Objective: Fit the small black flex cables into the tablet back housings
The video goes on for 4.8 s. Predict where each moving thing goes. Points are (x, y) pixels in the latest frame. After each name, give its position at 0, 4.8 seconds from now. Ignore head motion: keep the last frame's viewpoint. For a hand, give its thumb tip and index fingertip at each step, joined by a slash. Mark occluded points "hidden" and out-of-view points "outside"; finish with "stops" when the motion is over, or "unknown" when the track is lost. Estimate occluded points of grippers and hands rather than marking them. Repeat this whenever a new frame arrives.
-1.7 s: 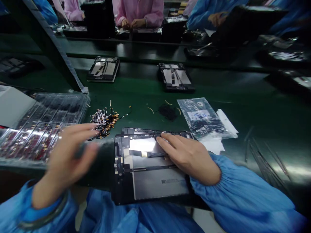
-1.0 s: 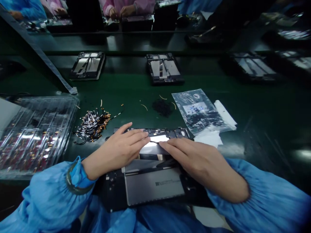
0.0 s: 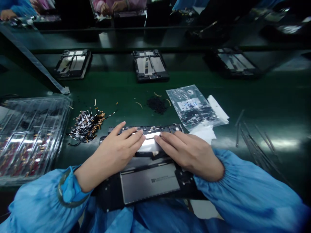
black tablet back housing with silver panels: (235, 63) (172, 148)
clear empty plastic tray: (30, 137) outside
left hand: (135, 146)/(144, 139) outside
right hand: (166, 141)/(158, 137) (183, 152)/(181, 157)

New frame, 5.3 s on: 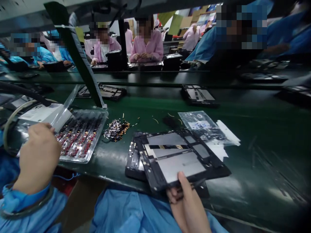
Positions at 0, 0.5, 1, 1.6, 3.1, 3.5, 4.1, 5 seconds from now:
black tablet back housing with silver panels: (177, 157) (153, 158) (149, 146) (149, 146) (160, 145) (164, 151) (164, 151) hidden
black tablet back housing with silver panels: (199, 95) (199, 95) (199, 95) (199, 95) (174, 87) (171, 92) (162, 104) (162, 157)
clear empty plastic tray: (58, 118) (57, 82) (87, 96) outside outside outside hidden hidden
black tweezers: hidden (180, 156) (201, 68) outside hidden hidden (201, 112) (260, 149)
left hand: (55, 130)/(48, 127) (32, 131)/(27, 124) (54, 122)/(55, 119) (95, 130)/(102, 131) (132, 151)/(128, 142) (126, 147)/(123, 140) (142, 114)/(139, 114) (147, 122)/(143, 122)
right hand: (174, 169)/(174, 176) (163, 154)/(156, 147) (137, 104)/(139, 94) outside (184, 98)/(186, 96) unknown

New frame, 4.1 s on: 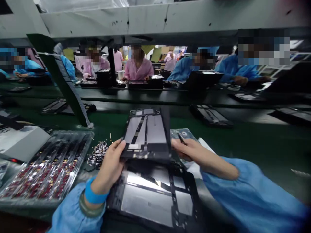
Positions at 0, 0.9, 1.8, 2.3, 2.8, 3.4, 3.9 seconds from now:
black tablet back housing with silver panels: (146, 133) (150, 187) (155, 188) stops
black tweezers: (182, 139) (239, 172) (203, 153) (161, 148) (160, 149) (173, 153) hidden
left hand: (127, 141)/(125, 139) (133, 147)/(130, 144) (150, 163)/(150, 151) (157, 170)/(151, 167) (151, 167)/(149, 166) (125, 162)/(126, 167) outside
right hand: (169, 141)/(179, 151) (216, 164)/(219, 164) (189, 151)/(190, 154) (155, 146)/(157, 151) (152, 147)/(154, 152) (165, 153)/(169, 159) unknown

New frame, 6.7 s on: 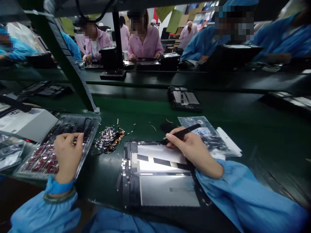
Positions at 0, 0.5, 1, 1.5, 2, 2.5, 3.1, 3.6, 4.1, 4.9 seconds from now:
black tweezers: (182, 133) (197, 129) (156, 150) (150, 160) (156, 155) (171, 144) (160, 158) (176, 153) (165, 159) (164, 157)
small black flex cable: (78, 136) (105, 134) (139, 143) (141, 148) (141, 142) (147, 144) (141, 151) (166, 141) (161, 142) (159, 141)
left hand: (81, 134)/(80, 137) (110, 137)/(106, 140) (134, 147)/(139, 144) (138, 149)/(143, 149) (137, 144)/(137, 145) (145, 148)/(146, 148) (122, 147)/(125, 148) unknown
right hand: (165, 133)/(167, 137) (183, 125)/(176, 129) (145, 143)/(137, 138) (146, 148)/(141, 147) (154, 142)/(150, 142) (153, 136)/(147, 136) (149, 149)/(148, 155) (178, 144)/(169, 141) (174, 149)/(165, 146) (175, 147)/(165, 145)

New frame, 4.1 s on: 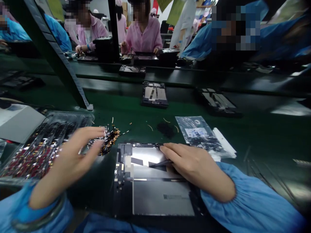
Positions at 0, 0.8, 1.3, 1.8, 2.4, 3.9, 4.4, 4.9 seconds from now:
black tweezers: (162, 164) (161, 162) (160, 160) (160, 161) (166, 160) (168, 161) (168, 162) (175, 168)
small black flex cable: (158, 146) (156, 144) (157, 144) (160, 144) (161, 147) (160, 148) (162, 150) (165, 151)
right hand: (172, 153)/(163, 149) (173, 151)/(163, 148) (172, 149)/(163, 146) (169, 153)/(161, 147) (174, 151)/(163, 150) (173, 152)/(164, 151) (177, 153)/(164, 151) (185, 158)/(172, 153)

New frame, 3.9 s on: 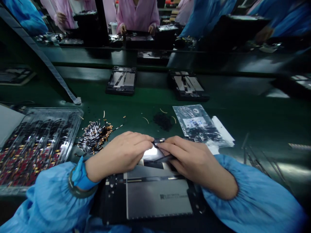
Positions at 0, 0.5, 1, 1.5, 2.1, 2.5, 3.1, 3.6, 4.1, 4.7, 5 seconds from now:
black tweezers: (164, 159) (164, 160) (172, 167) (172, 166) (173, 167) (239, 155) (197, 127) (181, 125) (185, 124) (180, 126) (179, 127)
small black flex cable: (155, 145) (157, 147) (160, 148) (160, 147) (161, 147) (162, 146) stops
left hand: (144, 150)/(150, 151) (139, 151)/(152, 150) (142, 152)/(156, 147) (141, 152)/(156, 148) (141, 151)/(155, 148) (145, 146)/(152, 145) (151, 140)/(154, 140) stops
right hand: (170, 149)/(160, 148) (174, 150)/(160, 147) (183, 155)/(169, 149) (181, 154)/(169, 148) (185, 153)/(170, 148) (216, 147)/(203, 139) (173, 130)/(171, 128) (164, 130)/(165, 130) (167, 128)/(167, 128) (164, 132)/(164, 131) (163, 133)/(163, 134)

